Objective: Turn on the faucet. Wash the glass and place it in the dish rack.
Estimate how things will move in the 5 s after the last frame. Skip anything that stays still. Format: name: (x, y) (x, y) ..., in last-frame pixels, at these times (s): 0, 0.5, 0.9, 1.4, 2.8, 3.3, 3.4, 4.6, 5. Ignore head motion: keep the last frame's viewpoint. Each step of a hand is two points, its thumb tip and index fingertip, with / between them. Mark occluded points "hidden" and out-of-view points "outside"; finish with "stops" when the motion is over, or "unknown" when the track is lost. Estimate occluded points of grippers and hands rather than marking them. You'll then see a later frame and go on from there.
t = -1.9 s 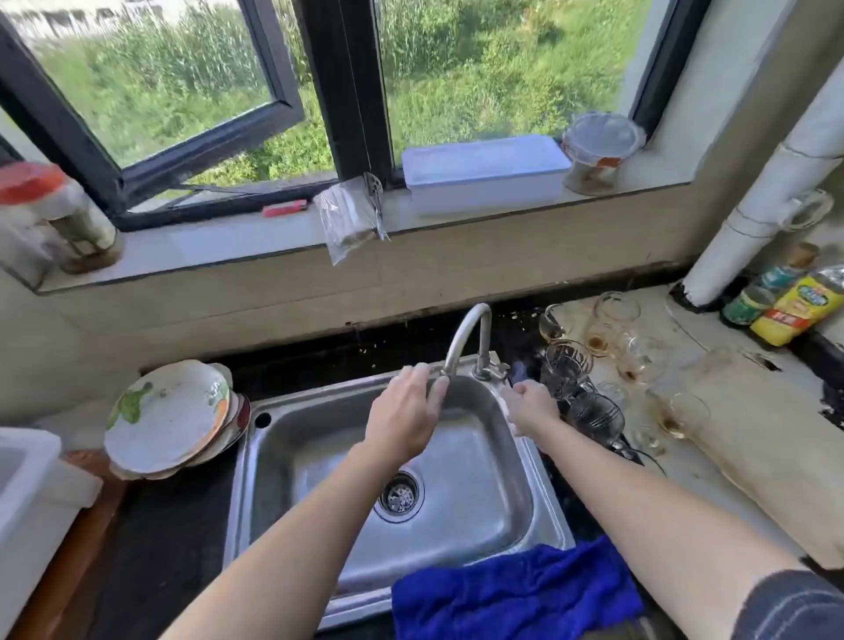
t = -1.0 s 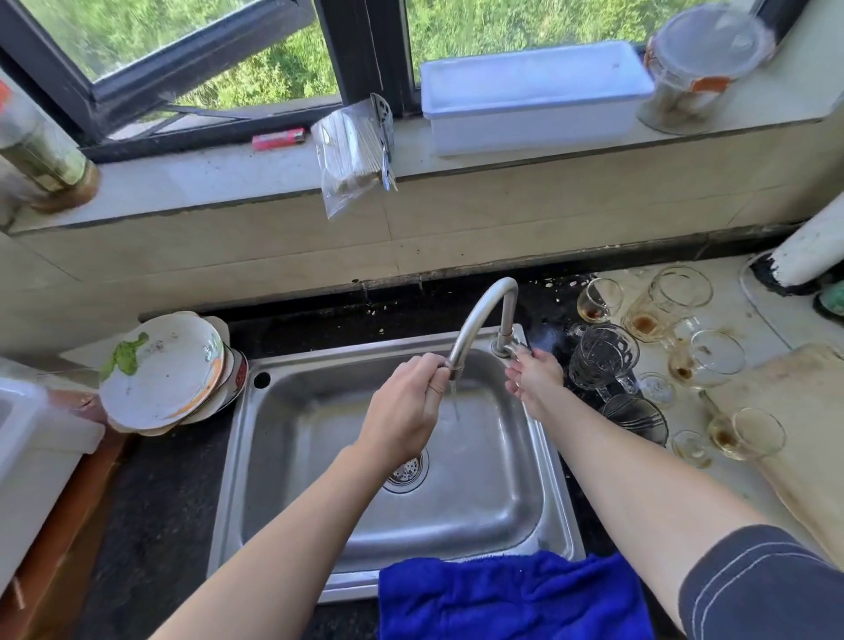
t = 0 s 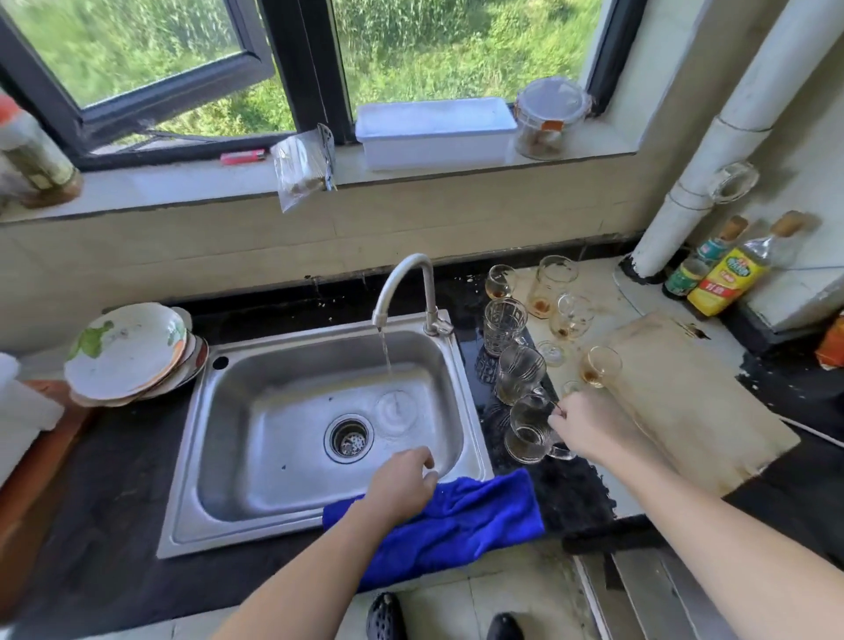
clear glass mug: (531, 429) (395, 399) (361, 378) (353, 366) (356, 352) (357, 355) (353, 354) (357, 352) (362, 346)
left hand: (432, 468)/(429, 462) (363, 460)/(358, 467) (356, 384)/(367, 395) (347, 381)/(362, 386) (342, 362)/(367, 378) (347, 364)/(374, 378) (346, 363)/(375, 372) (341, 352)/(362, 376) (348, 339)/(360, 354)
right hand: (557, 418)/(564, 435) (433, 390)/(431, 402) (396, 381)/(390, 389) (389, 364)/(390, 368) (381, 351)/(388, 360) (383, 346)/(387, 347) (381, 347)/(389, 350) (385, 353)/(400, 358) (386, 362)/(385, 366)

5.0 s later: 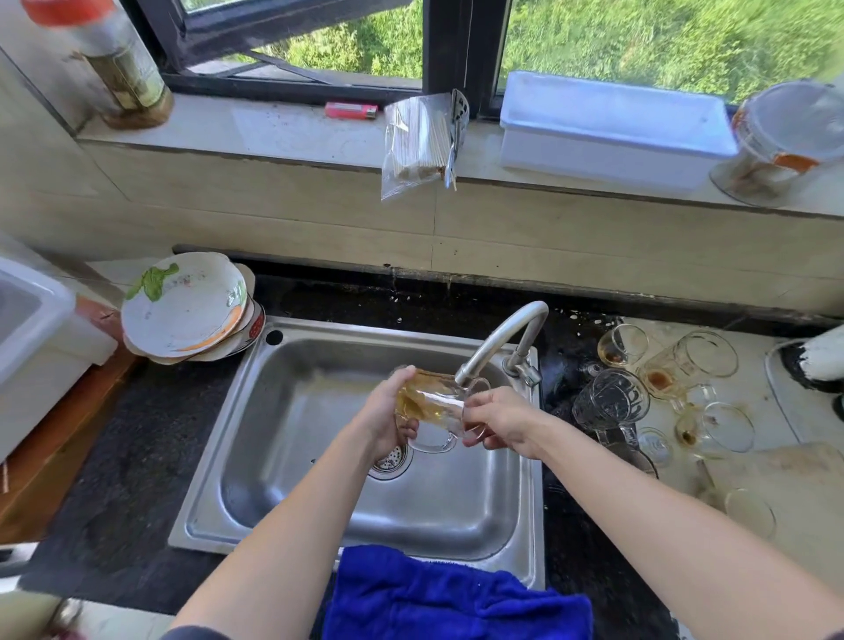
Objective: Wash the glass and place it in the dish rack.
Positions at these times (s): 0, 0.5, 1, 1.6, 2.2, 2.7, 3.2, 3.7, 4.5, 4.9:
clear glass mug: (435, 402) (427, 404) (428, 406) (425, 382) (450, 386) (435, 387) (425, 377) (410, 401) (419, 394) (407, 399)
left hand: (418, 371)/(426, 391) (415, 386)/(429, 418) (406, 386)/(420, 400) (414, 346)/(407, 332) (415, 416)/(420, 380) (424, 349)/(431, 372) (417, 340)/(417, 360) (423, 363)/(417, 382) (412, 375)/(418, 379) (403, 374)/(405, 388)
right hand: (456, 416)/(453, 419) (457, 390)/(455, 406) (456, 395)/(456, 408) (452, 400)/(463, 371) (483, 401)/(476, 412) (458, 394)/(465, 406) (463, 421)/(436, 389) (450, 429)/(426, 420) (445, 434)/(430, 421) (444, 437)/(418, 432)

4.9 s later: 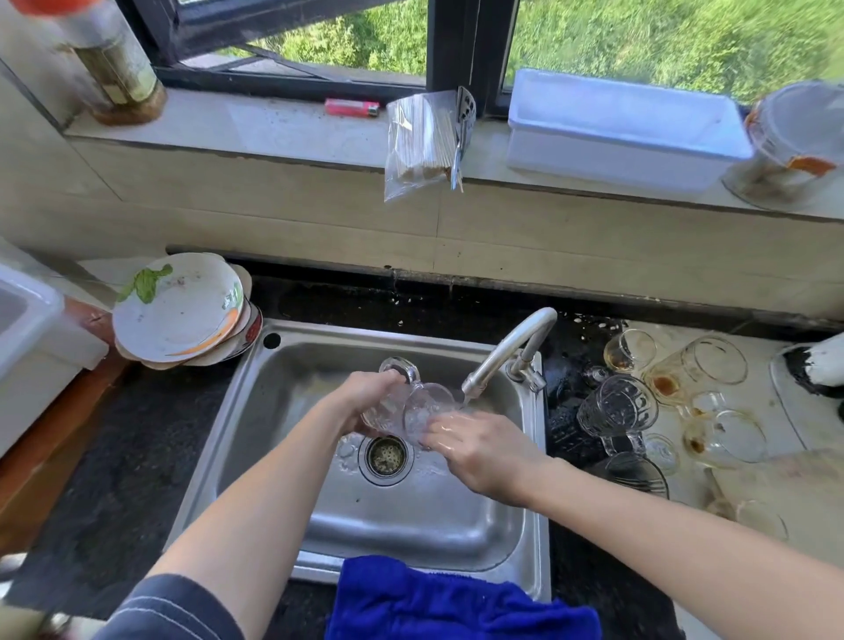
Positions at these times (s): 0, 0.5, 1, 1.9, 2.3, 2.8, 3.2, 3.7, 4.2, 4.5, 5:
clear glass mug: (410, 406) (433, 413) (424, 415) (427, 408) (428, 406) (413, 427) (428, 408) (434, 403) (425, 405) (424, 413) (439, 421)
left hand: (406, 381)/(408, 395) (418, 382)/(434, 401) (423, 385)/(423, 403) (414, 375)/(422, 400) (411, 374)/(433, 398) (413, 397)/(420, 422) (393, 412)/(419, 410) (418, 384)/(420, 384) (415, 388)/(421, 396) (411, 393)/(413, 409) (421, 416)/(431, 421)
right hand: (450, 448)/(422, 441) (436, 440)/(420, 430) (447, 441)/(425, 428) (435, 437)/(437, 423) (423, 412)/(439, 437) (475, 461)/(441, 451) (440, 427)/(427, 423) (430, 431)/(436, 439) (449, 451)/(439, 440) (433, 441)/(427, 432) (463, 395)/(483, 419)

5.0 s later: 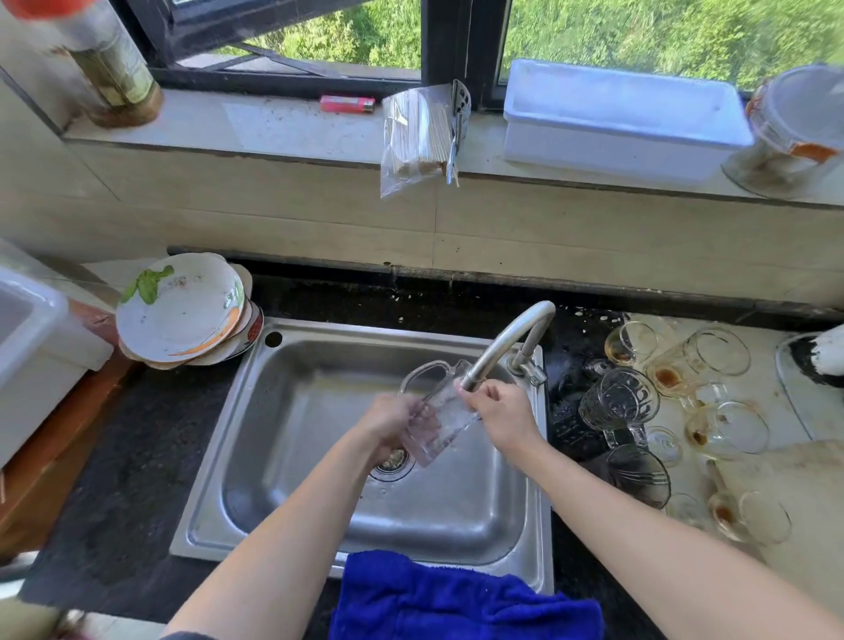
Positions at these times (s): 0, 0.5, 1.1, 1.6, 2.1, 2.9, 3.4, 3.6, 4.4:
clear glass mug: (439, 416) (460, 412) (492, 418) (476, 417) (460, 394) (456, 399) (462, 413) (466, 414) (455, 414)
left hand: (421, 412)/(431, 416) (428, 384)/(435, 389) (466, 382)/(468, 393) (437, 371)/(444, 395) (444, 345)/(443, 380) (449, 402)/(455, 409) (439, 392)/(449, 395) (445, 393)/(460, 372) (424, 401)/(420, 418)
right hand: (463, 390)/(482, 413) (464, 361)/(456, 371) (493, 370)/(486, 384) (471, 366)/(480, 357) (452, 416)/(470, 377) (483, 373)/(462, 385) (485, 369)/(476, 388) (477, 375)/(471, 373) (459, 379)/(482, 365)

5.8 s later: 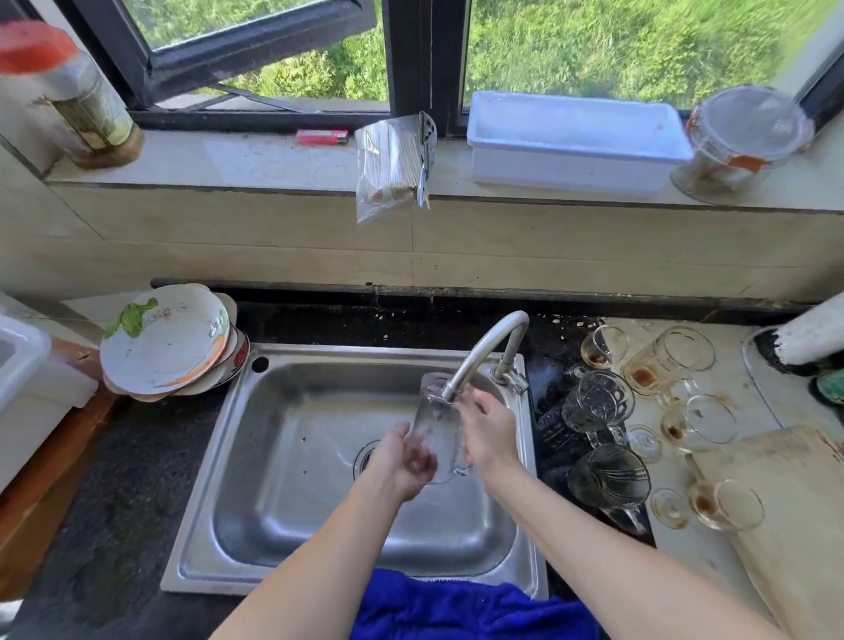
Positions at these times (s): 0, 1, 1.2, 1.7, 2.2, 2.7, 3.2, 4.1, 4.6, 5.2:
clear glass mug: (437, 428) (477, 429) (488, 442) (522, 500) outside hidden hidden hidden hidden hidden
left hand: (414, 427)/(422, 437) (434, 426)/(438, 441) (455, 398)/(460, 430) (464, 440)/(453, 456) outside/(829, 613) unknown
right hand: (455, 390)/(448, 399) (466, 411)/(465, 433) (470, 430)/(492, 456) (509, 452)/(533, 498) outside unknown

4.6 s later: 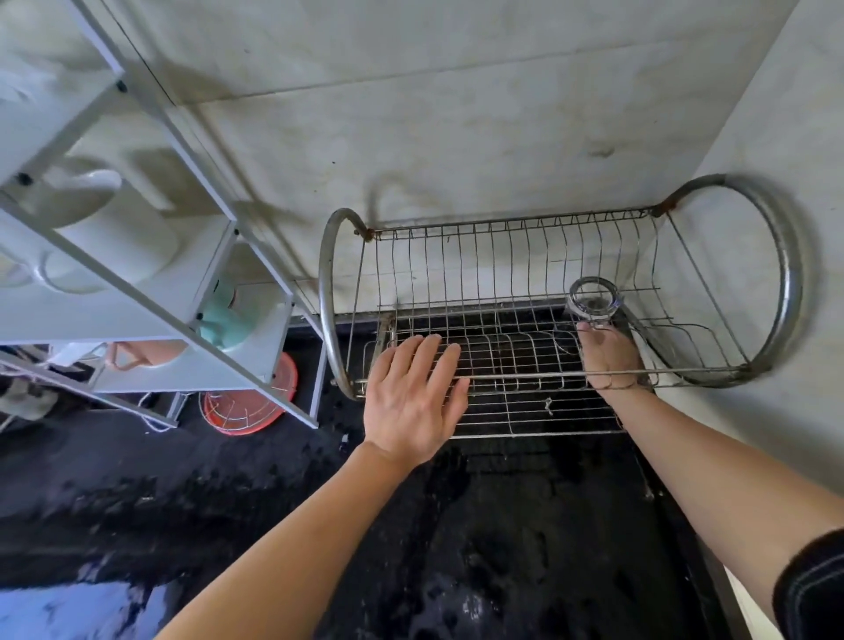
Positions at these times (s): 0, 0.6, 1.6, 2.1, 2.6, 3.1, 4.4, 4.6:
clear glass mug: (593, 311) (546, 371) hidden hidden hidden hidden hidden hidden
left hand: (460, 370)/(447, 347) (216, 554)/(216, 561) outside outside outside outside outside outside
right hand: (582, 317)/(581, 354) (381, 475)/(385, 468) outside outside outside outside outside outside

